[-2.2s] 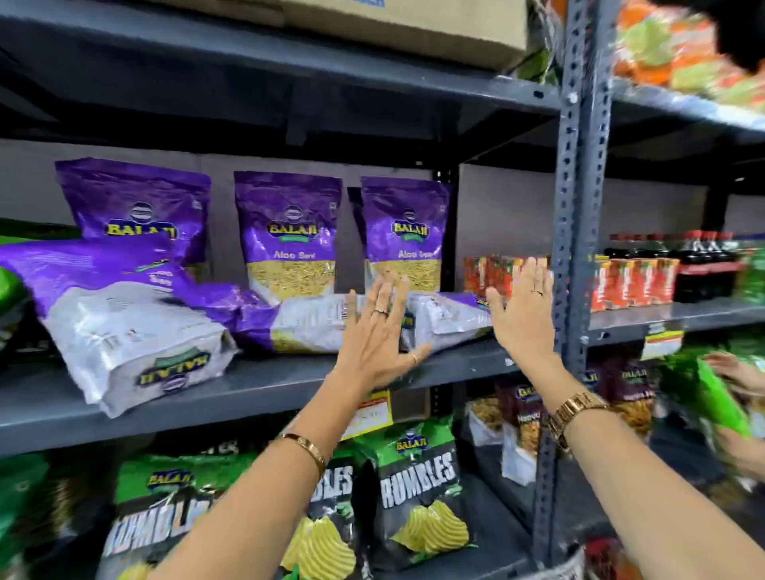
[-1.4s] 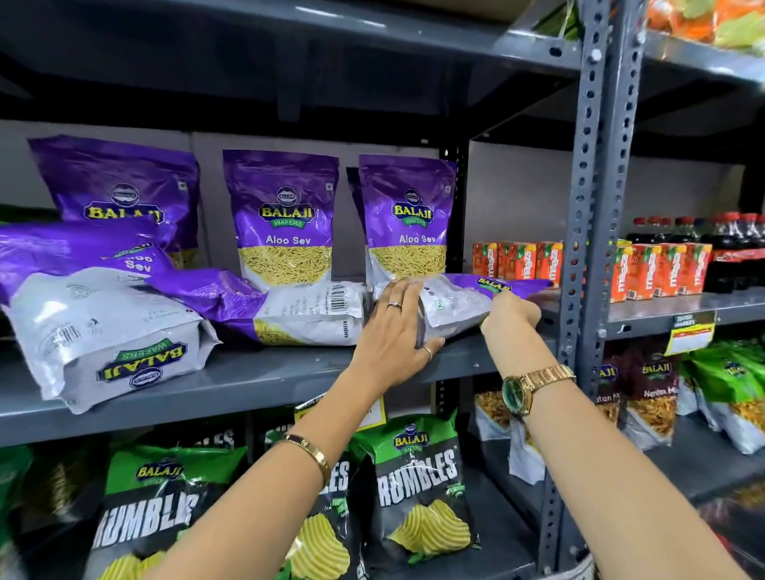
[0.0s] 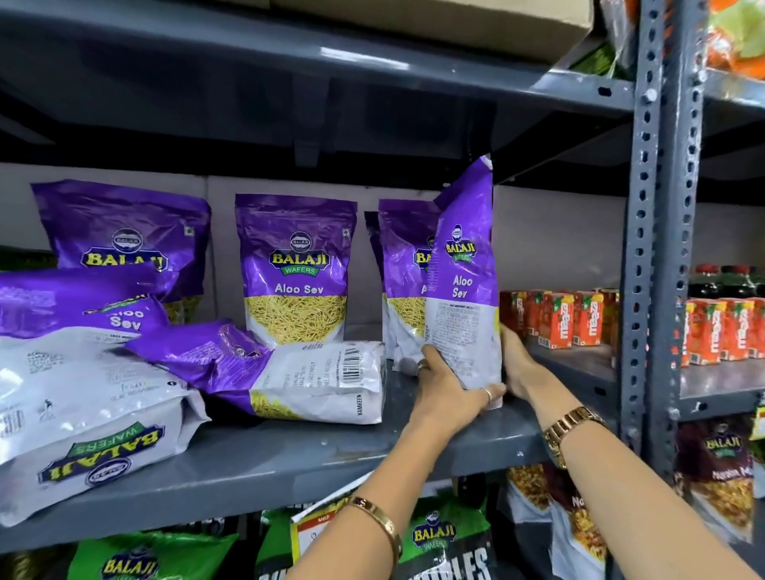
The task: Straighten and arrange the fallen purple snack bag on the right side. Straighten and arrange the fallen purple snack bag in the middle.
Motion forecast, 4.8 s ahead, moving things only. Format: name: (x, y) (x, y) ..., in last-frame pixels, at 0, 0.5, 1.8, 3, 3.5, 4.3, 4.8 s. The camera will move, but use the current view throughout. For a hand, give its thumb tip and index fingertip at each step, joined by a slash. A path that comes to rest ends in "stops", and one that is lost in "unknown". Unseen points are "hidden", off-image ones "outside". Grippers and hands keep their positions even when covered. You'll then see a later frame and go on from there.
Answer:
purple Aloo Sev snack bag: (465, 289) (464, 290) (496, 288) stops
purple Aloo Sev snack bag: (265, 375) (265, 375) (265, 375) (291, 339) (325, 296) (320, 296) (298, 295)
left hand: (503, 386)/(441, 352) (427, 373)/(421, 367) (408, 370)/(391, 329) (310, 362)/(285, 347) (335, 323)/(309, 284) (282, 316)/(302, 336) (277, 338)/(244, 359)
right hand: (484, 314)/(455, 334) (503, 314)/(478, 325) (539, 343)/(545, 328) (361, 340)/(360, 332) (344, 360)/(338, 343) (306, 388)/(335, 343) (349, 369)/(329, 355)

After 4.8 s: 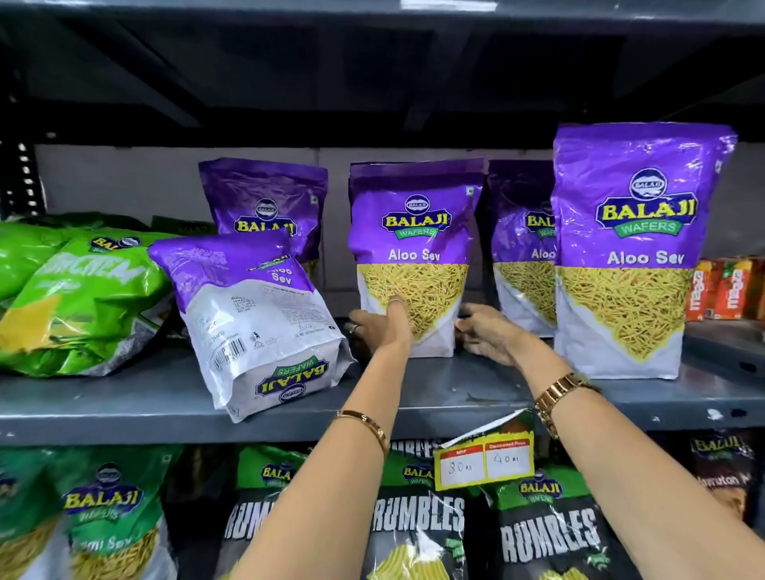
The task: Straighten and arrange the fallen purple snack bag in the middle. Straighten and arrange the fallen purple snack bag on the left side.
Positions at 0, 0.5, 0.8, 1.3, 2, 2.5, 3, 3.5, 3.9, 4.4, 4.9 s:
purple Aloo Sev snack bag: (257, 321) (257, 321) (257, 321) (257, 321) (257, 321) (257, 321) (257, 321) (257, 321) (235, 322) (252, 319) (232, 286)
left hand: (397, 296)/(365, 315) (399, 309)/(354, 313) (408, 321)/(352, 319) (419, 316)/(349, 305) (447, 333)/(360, 293) (418, 342)/(370, 307) (414, 341)/(357, 305) (391, 336)/(344, 285) (274, 283)/(226, 236) (232, 309)/(210, 334) (254, 320)/(253, 303)
right hand: (460, 329)/(441, 315) (452, 326)/(446, 313) (458, 333)/(452, 318) (471, 316)/(482, 288) (410, 145)/(413, 129) (408, 127)/(401, 125) (441, 183)/(459, 164) (443, 252)/(441, 236) (378, 276)/(376, 273) (289, 296)/(301, 300) (288, 290)/(298, 302)

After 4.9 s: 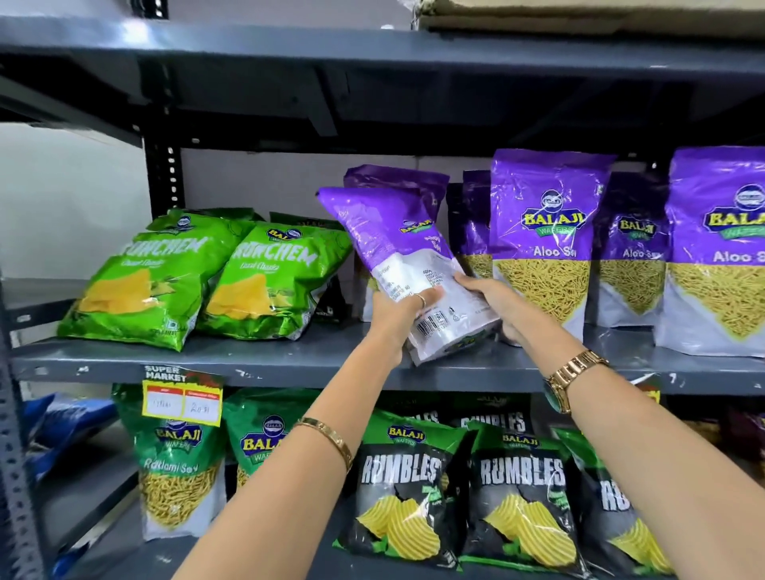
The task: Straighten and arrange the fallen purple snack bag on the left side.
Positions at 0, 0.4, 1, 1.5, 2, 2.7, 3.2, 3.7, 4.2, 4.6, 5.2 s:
purple Aloo Sev snack bag: (409, 270) (406, 239) (402, 244) (408, 248) (408, 247) (391, 245) stops
left hand: (441, 296)/(424, 285) (407, 297)/(389, 262) (398, 295)/(385, 283) (412, 310)/(406, 285) (389, 282)/(390, 292) (394, 305)/(350, 302) (396, 313)/(339, 299) (472, 325)/(448, 266) (537, 332)/(472, 283) (529, 339)/(502, 321) (533, 312)/(507, 267)
right hand: (451, 275)/(457, 285) (427, 287)/(427, 283) (422, 293)/(432, 284) (434, 273)/(410, 285) (416, 292)/(438, 273) (424, 293)/(420, 302) (431, 301)/(426, 313) (541, 285)/(559, 271) (556, 303)/(558, 301) (571, 311)/(566, 307) (635, 295)/(655, 283)

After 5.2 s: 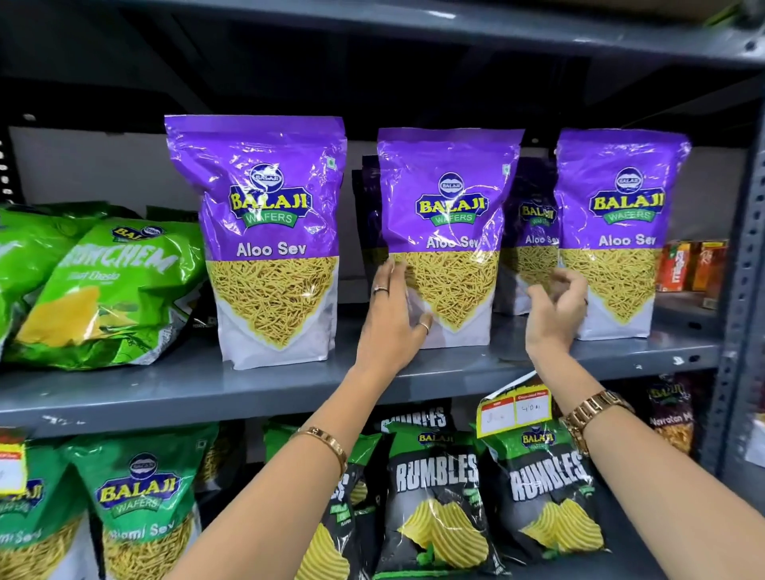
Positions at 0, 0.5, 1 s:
left hand: (428, 309)/(400, 261) (549, 332)/(533, 281) (581, 337)/(553, 299)
right hand: (529, 284)/(548, 271) (594, 297)/(670, 276) (577, 307)/(633, 275)

